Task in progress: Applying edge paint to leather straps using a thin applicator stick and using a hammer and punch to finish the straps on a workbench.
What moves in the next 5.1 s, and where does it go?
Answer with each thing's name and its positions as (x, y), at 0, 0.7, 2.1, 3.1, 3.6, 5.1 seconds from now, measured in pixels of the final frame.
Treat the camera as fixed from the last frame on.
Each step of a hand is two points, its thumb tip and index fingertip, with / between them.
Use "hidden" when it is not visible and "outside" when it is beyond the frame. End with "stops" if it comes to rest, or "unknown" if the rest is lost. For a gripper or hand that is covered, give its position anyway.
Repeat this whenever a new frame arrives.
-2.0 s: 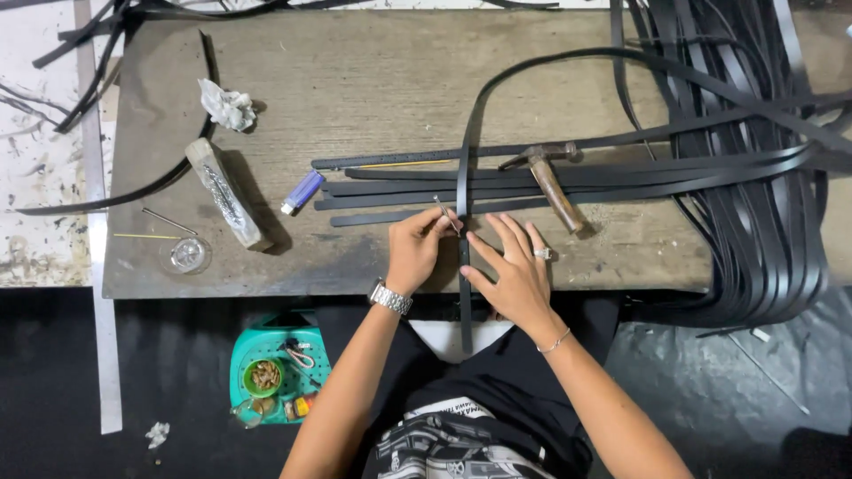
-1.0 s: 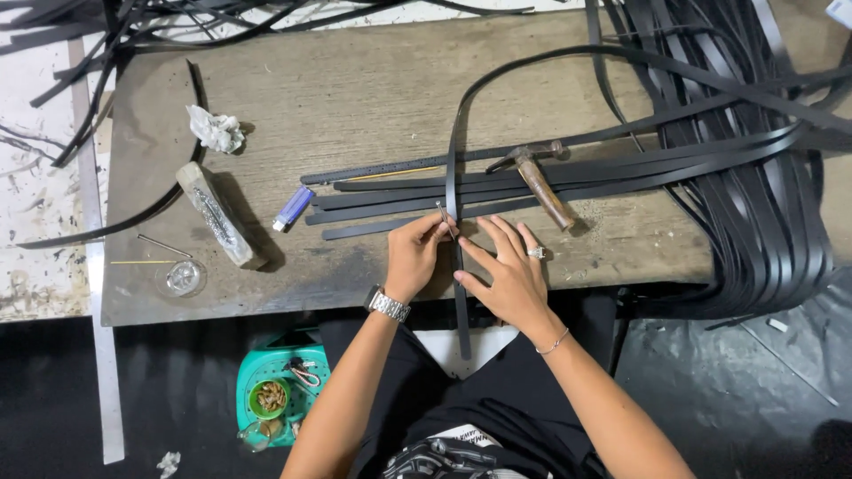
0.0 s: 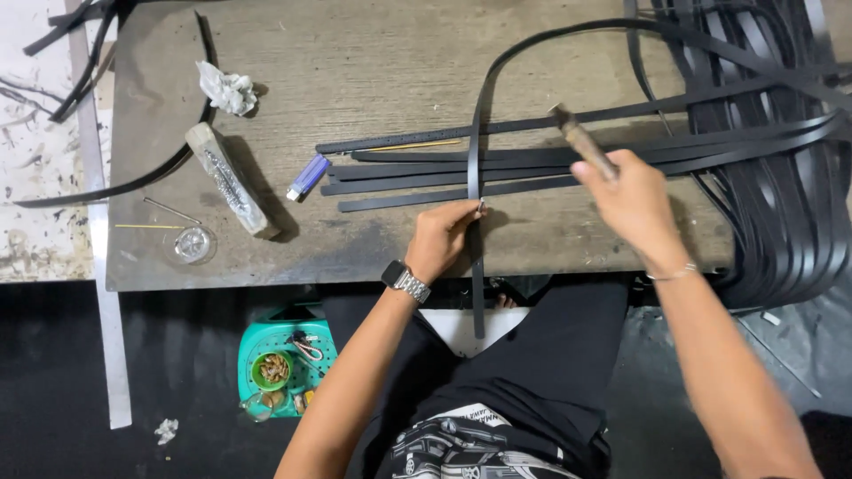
wooden-handled hammer: (586, 146) (553, 210) (578, 158) stops
thin metal hole punch: (481, 208) (483, 208) (478, 188) (465, 198) (478, 209) (481, 205)
long black leather strap: (481, 109) (478, 118) (468, 125) (473, 136) (474, 129) (475, 118)
right hand: (576, 169)/(599, 165) (553, 236)/(564, 227) (477, 236)/(476, 203) (472, 255)/(485, 219) (505, 224)/(518, 196) (574, 177)/(590, 161)

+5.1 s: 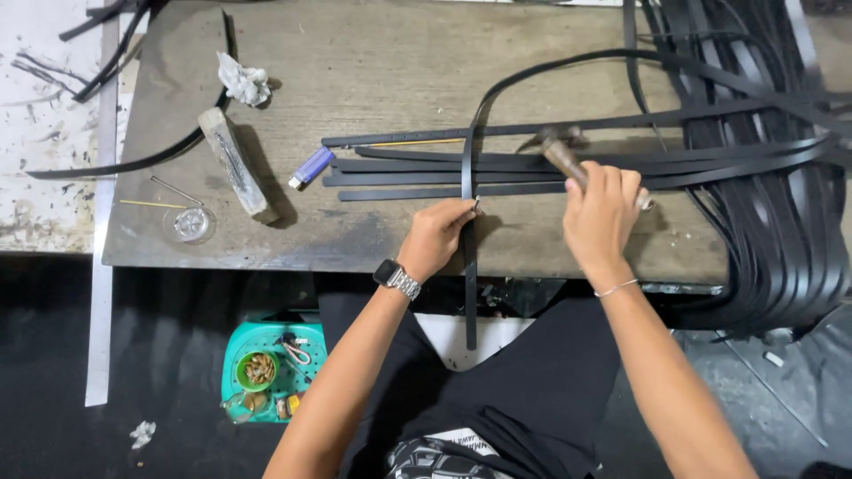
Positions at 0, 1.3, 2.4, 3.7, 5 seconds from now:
thin metal hole punch: (477, 206) (462, 197) (468, 208) (469, 213) (476, 227)
right hand: (568, 185)/(583, 169) (469, 246)/(482, 223) (469, 247)/(475, 218) (470, 249)/(477, 218) (544, 185)/(578, 152)

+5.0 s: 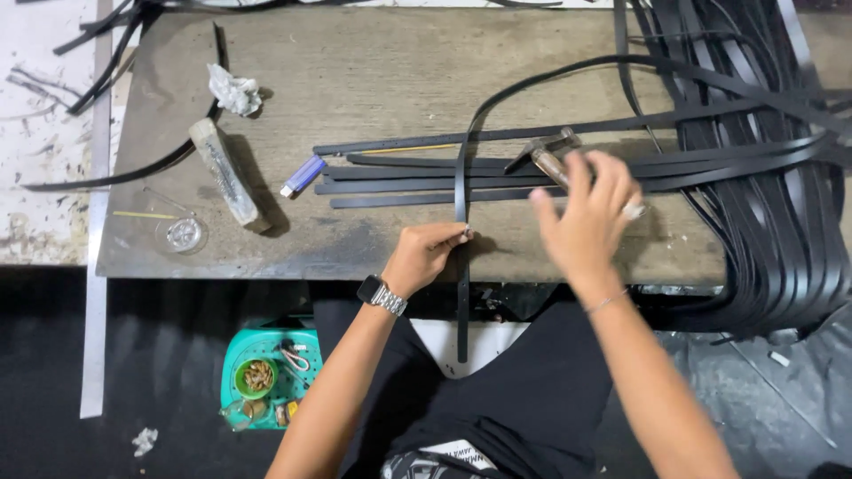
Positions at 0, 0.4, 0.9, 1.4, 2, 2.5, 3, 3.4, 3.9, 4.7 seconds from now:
wooden-handled hammer: (556, 168) (561, 174) (535, 237) (568, 175) (567, 171) (567, 171) (567, 171) (561, 161) (511, 235) (556, 171)
thin metal hole punch: (469, 234) (467, 230) (468, 232) (467, 228) (440, 209) (450, 214) (454, 223) (463, 230) (467, 236) (462, 229)
left hand: (461, 235)/(470, 223) (460, 233)/(471, 223) (462, 235)/(472, 224) (462, 233)/(471, 224) (440, 213)/(449, 210) (455, 220)/(460, 217) (456, 227)/(464, 222) (458, 234)/(469, 224) (452, 240)/(469, 230) (459, 233)/(468, 228)
right hand: (537, 191)/(569, 158) (547, 191)/(572, 184) (534, 264)/(545, 260) (563, 197)/(584, 182) (461, 257)/(468, 230) (460, 263)/(469, 235) (462, 264)/(467, 232) (562, 185)/(585, 172) (515, 259)/(527, 253) (558, 191)/(571, 173)

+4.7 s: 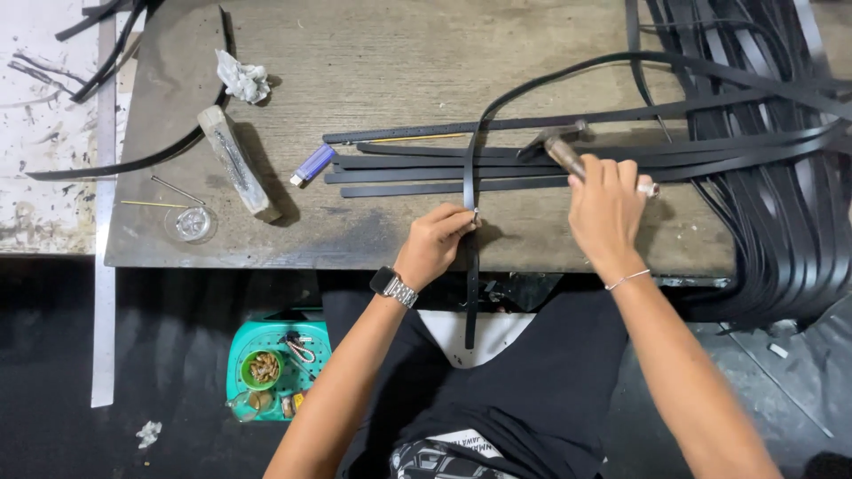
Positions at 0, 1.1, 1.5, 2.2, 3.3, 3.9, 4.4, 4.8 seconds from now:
wooden-handled hammer: (570, 160) (580, 164) (580, 164) (580, 164) (528, 226) (567, 154) (577, 159) (577, 159)
thin metal hole punch: (475, 217) (461, 204) (461, 205) (468, 211) (478, 218) (476, 219) (447, 197) (456, 200)
left hand: (472, 222)/(481, 216) (463, 209)/(471, 203) (462, 209)/(471, 202) (465, 213)/(475, 208) (466, 226)/(479, 216) (471, 222)/(478, 214) (454, 203)/(458, 198) (461, 206)/(465, 202)
right hand: (571, 180)/(585, 162) (471, 249)/(477, 214) (471, 249)/(477, 212) (478, 244)/(484, 210) (526, 250)/(533, 225) (572, 180)/(568, 154) (467, 249)/(474, 218) (467, 249)/(478, 220)

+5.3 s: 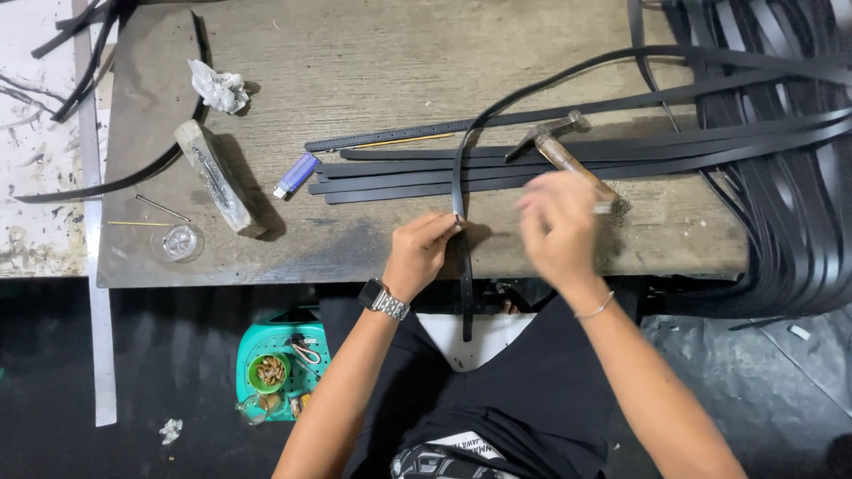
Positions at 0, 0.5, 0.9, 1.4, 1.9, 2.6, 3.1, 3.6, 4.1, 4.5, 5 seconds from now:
wooden-handled hammer: (566, 160) (553, 182) (546, 233) (563, 165) (567, 170) (567, 170) (567, 170) (562, 157) (555, 233) (560, 185) (562, 173)
thin metal hole punch: (457, 222) (464, 219) (467, 222) (466, 219) (437, 206) (447, 207) (450, 215) (466, 222) (469, 224) (466, 221) (457, 219)
right hand: (532, 198)/(522, 207) (544, 201)/(557, 197) (551, 255)/(553, 249) (561, 189)/(581, 173) (456, 250)/(459, 213) (454, 264)/(464, 214) (456, 266)/(464, 215) (561, 177)/(578, 163) (548, 255)/(557, 237) (553, 206)/(574, 183) (459, 247)/(466, 210)

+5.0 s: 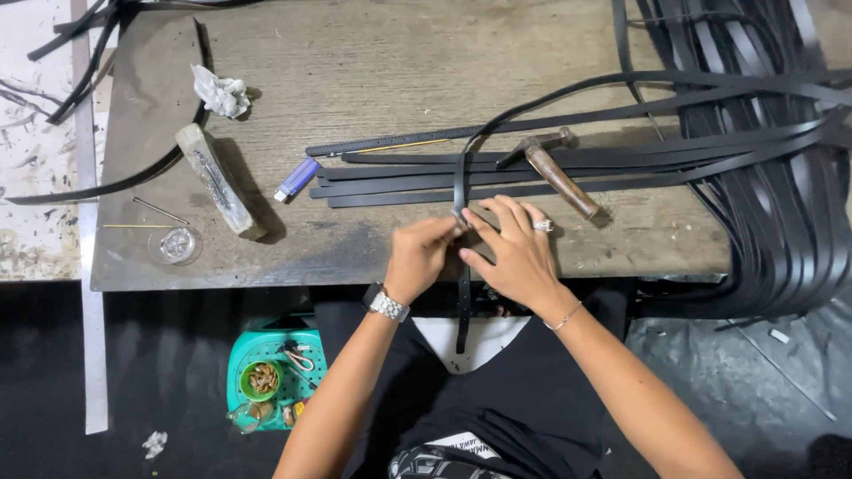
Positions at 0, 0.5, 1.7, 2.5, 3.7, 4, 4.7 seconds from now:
wooden-handled hammer: (559, 180) (559, 180) (547, 166) (510, 226) (554, 183) stops
thin metal hole punch: (458, 222) (447, 213) (461, 219) (463, 220) (397, 194) (393, 194) (402, 197)
long black leather strap: (466, 149) (462, 152) (459, 156) (459, 157) (452, 161) (452, 161) (458, 152)
left hand: (457, 228)/(463, 222) (452, 220)/(459, 214) (449, 228)/(461, 215) (451, 229)/(466, 220) (398, 199)/(411, 195) (393, 198)/(406, 193) (405, 206)/(418, 215)
right hand: (460, 250)/(466, 214) (456, 262)/(469, 229) (554, 185)/(566, 163) (521, 252)/(526, 227) (459, 248)/(460, 216) (449, 265)/(448, 226) (454, 232)/(455, 218)

